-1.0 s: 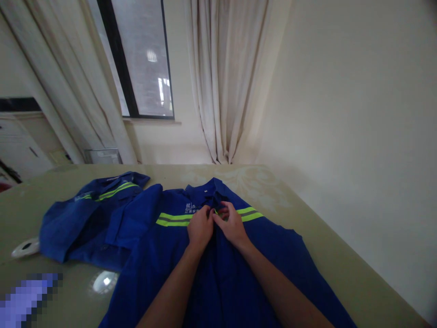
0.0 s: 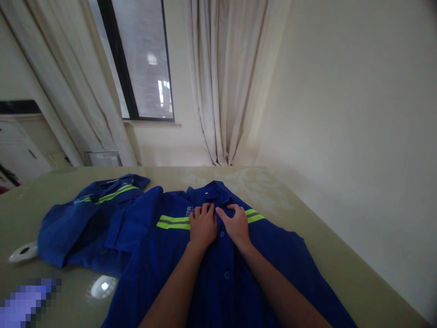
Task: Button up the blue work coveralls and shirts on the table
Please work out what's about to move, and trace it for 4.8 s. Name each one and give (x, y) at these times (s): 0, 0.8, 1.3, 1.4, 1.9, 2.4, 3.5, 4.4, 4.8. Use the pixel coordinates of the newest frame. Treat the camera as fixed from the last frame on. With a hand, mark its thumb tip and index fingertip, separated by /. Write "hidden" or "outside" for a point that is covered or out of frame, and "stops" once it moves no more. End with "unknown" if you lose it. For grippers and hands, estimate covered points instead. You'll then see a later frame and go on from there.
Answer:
left hand: (214, 215)/(215, 205) (210, 207)/(212, 207) (228, 211)/(224, 205) (227, 209)/(225, 208) (222, 203)/(222, 201) (212, 206)/(213, 202) (216, 208)/(221, 207) stops
right hand: (219, 207)/(227, 207) (221, 214)/(219, 208) (225, 204)/(224, 200) (227, 202)/(226, 200) (228, 205)/(223, 204) (228, 201)/(229, 206) (222, 208)/(220, 209) stops

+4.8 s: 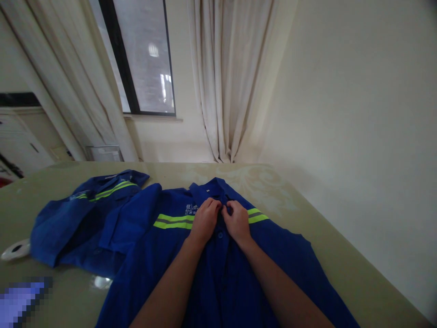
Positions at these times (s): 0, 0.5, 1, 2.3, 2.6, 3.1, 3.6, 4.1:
royal blue work shirt with wide reflective stripe: (219, 260) (219, 260) (219, 260) (219, 260) (219, 260) (216, 259) (213, 256) (211, 255)
left hand: (218, 206)/(223, 207) (217, 204)/(222, 205) (219, 205)/(219, 202) (217, 206)/(220, 203) (218, 206)/(222, 204) (207, 200)/(211, 198) (194, 183)/(191, 185) (203, 183)/(199, 175)
right hand: (225, 207)/(224, 209) (226, 205)/(220, 206) (223, 206)/(221, 207) (222, 204)/(222, 205) (223, 202)/(222, 205) (217, 213)/(216, 197) (228, 184)/(231, 182) (228, 181)/(230, 181)

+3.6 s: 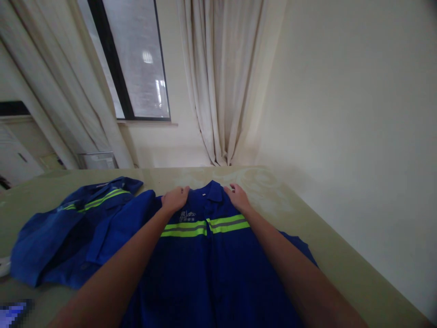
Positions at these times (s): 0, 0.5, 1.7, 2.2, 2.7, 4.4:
royal blue work shirt with wide reflective stripe: (210, 264) (207, 263) (221, 286) (198, 296) (195, 298) (225, 278)
left hand: (189, 188)/(186, 190) (198, 188)/(194, 180) (187, 191)/(187, 190) (154, 187)/(158, 185) (150, 181)/(151, 177) (137, 221)/(135, 214)
right hand: (224, 188)/(226, 186) (223, 185)/(226, 184) (240, 232)/(238, 228) (229, 277)/(226, 263) (236, 254)/(234, 249) unknown

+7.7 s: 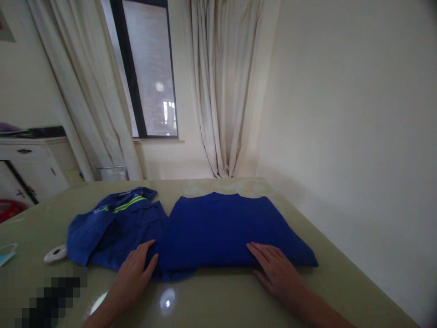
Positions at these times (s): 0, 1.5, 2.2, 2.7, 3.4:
royal blue work shirt with wide reflective stripe: (229, 232) (262, 222) (279, 265) stops
muted blue work shirt with thin reflective stripe: (115, 230) (189, 273) (186, 272) (185, 273) (209, 319)
left hand: (155, 253)/(155, 240) (181, 268)/(181, 261) (151, 246)/(154, 247) (137, 256)/(122, 238) (159, 249)/(155, 238)
right hand: (258, 268)/(248, 246) (252, 242)/(248, 239) (218, 259)/(226, 238) (229, 244)/(227, 250) (265, 239)/(264, 231)

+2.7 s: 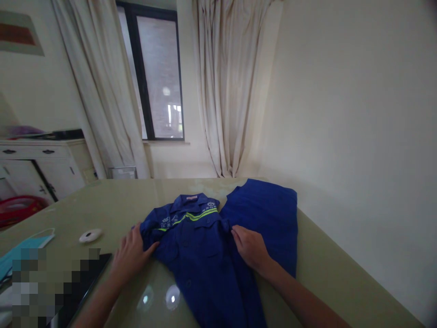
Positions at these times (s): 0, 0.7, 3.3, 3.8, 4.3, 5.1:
muted blue work shirt with thin reflective stripe: (198, 251) (220, 281) (206, 243) (208, 251) (211, 260) (211, 233)
left hand: (155, 241)/(141, 226) (173, 235)/(168, 227) outside/(179, 305) unknown
right hand: (233, 231)/(232, 237) (265, 227)/(264, 221) (264, 310)/(253, 286) unknown

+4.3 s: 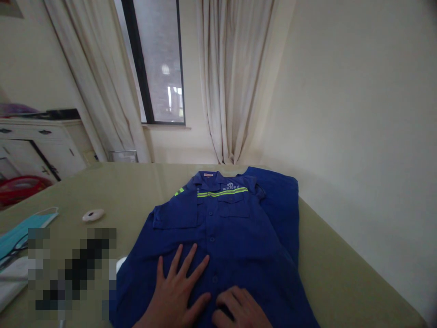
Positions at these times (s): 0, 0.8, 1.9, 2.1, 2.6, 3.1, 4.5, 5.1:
muted blue work shirt with thin reflective stripe: (212, 241) (212, 217) (207, 217) stops
left hand: (203, 290)/(207, 258) (207, 239)/(209, 238) (211, 233)/(206, 243) (211, 231)/(205, 241) (213, 238)/(199, 249) (211, 234)/(205, 249) (210, 240)/(205, 251) (210, 245)/(205, 248)
right hand: (212, 321)/(215, 317) (212, 244)/(212, 239) (213, 237)/(209, 238) (212, 239)/(208, 239) (210, 247)/(211, 250) stops

